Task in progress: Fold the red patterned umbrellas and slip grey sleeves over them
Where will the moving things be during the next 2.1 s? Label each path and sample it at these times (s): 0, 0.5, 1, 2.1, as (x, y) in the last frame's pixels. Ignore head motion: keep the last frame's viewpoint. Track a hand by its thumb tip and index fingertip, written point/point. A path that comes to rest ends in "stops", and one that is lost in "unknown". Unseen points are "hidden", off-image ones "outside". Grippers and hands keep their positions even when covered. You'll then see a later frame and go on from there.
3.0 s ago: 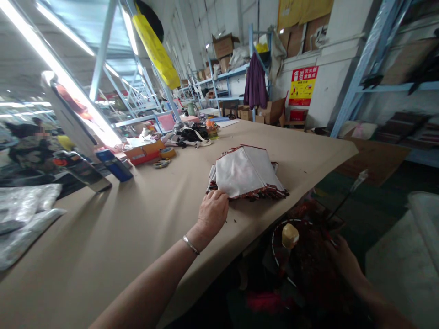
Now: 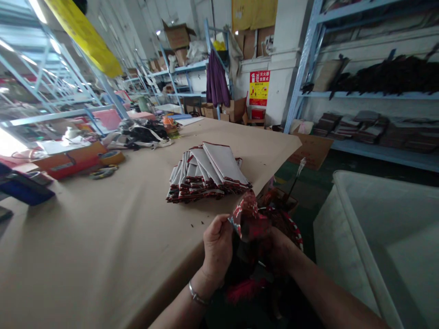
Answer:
red patterned sleeve with grey lining: (250, 222) (237, 220) (236, 235) (278, 239)
left hand: (232, 219)/(232, 223) (223, 223)/(220, 228) (215, 244)/(214, 247) (225, 176)/(226, 178)

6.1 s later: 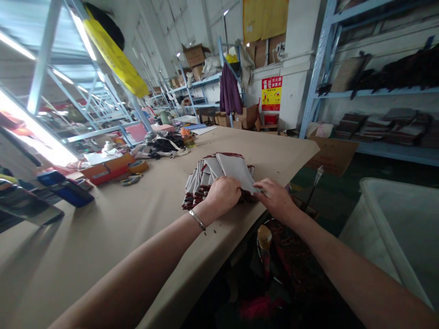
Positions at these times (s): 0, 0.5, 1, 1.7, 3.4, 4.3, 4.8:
red patterned sleeve with grey lining: (237, 172) (235, 180) (232, 190) (318, 282) (261, 232) (290, 167) (291, 243)

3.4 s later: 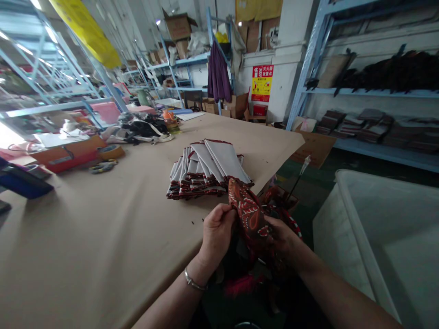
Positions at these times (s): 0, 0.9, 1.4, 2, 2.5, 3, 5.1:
red patterned sleeve with grey lining: (252, 219) (289, 153) (277, 229) (288, 246) (288, 246) (288, 246) hidden
red patterned sleeve with grey lining: (226, 161) (226, 161) (226, 161) (229, 163) (231, 161) (248, 158) (245, 225)
left hand: (237, 213)/(237, 216) (218, 184)/(220, 184) (230, 179)/(230, 181) (225, 164)/(227, 166) (225, 160)/(227, 161) (222, 174)/(225, 173) (220, 216)/(218, 223)
right hand: (259, 213)/(252, 220) (297, 163)/(289, 160) (290, 223)/(288, 219) (237, 162)/(234, 167) (231, 160)/(225, 161) (270, 163)/(265, 152) (259, 222)/(254, 225)

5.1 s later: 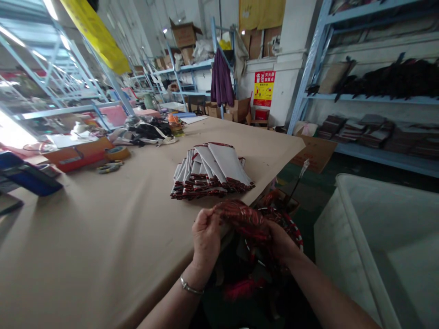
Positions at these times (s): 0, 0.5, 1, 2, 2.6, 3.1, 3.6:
red patterned sleeve with grey lining: (246, 224) (253, 214) (284, 238) (281, 246) stops
red patterned sleeve with grey lining: (229, 164) (229, 164) (229, 164) (228, 161) (243, 193) (267, 189) (294, 231)
left hand: (222, 215)/(220, 222) (221, 208)/(219, 214) (232, 180)/(232, 180) (231, 173)/(233, 173) (230, 199)/(231, 205) (242, 194)/(246, 195) (291, 243)/(287, 249)

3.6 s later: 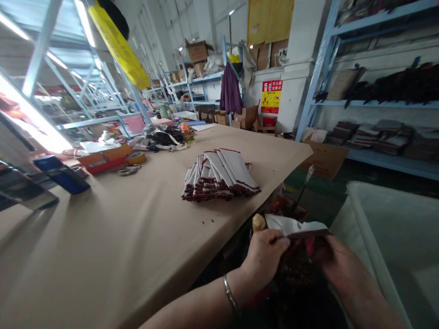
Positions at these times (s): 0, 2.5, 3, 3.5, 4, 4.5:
red patterned sleeve with grey lining: (296, 233) (255, 191) (251, 180) (306, 179) (283, 229) (287, 246)
left hand: (293, 244)/(289, 250) (235, 174)/(231, 176) (225, 202)/(225, 197) (234, 179)/(236, 183) (239, 181)/(240, 183) (240, 177)/(242, 181)

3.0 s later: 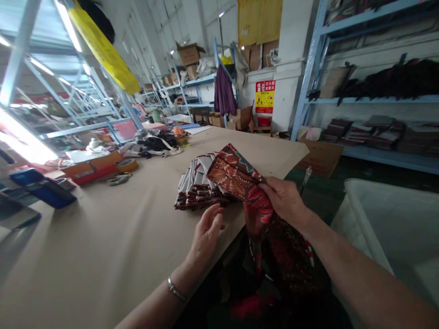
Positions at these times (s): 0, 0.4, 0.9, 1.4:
red patterned sleeve with grey lining: (246, 187) (305, 182) (284, 235) (289, 253)
left hand: (220, 212)/(220, 206) (228, 186)/(231, 190) (235, 186)/(236, 188) (236, 182)/(238, 186)
right hand: (260, 186)/(254, 188) (307, 181)/(312, 189) (286, 214)/(280, 218) (275, 210)/(272, 205)

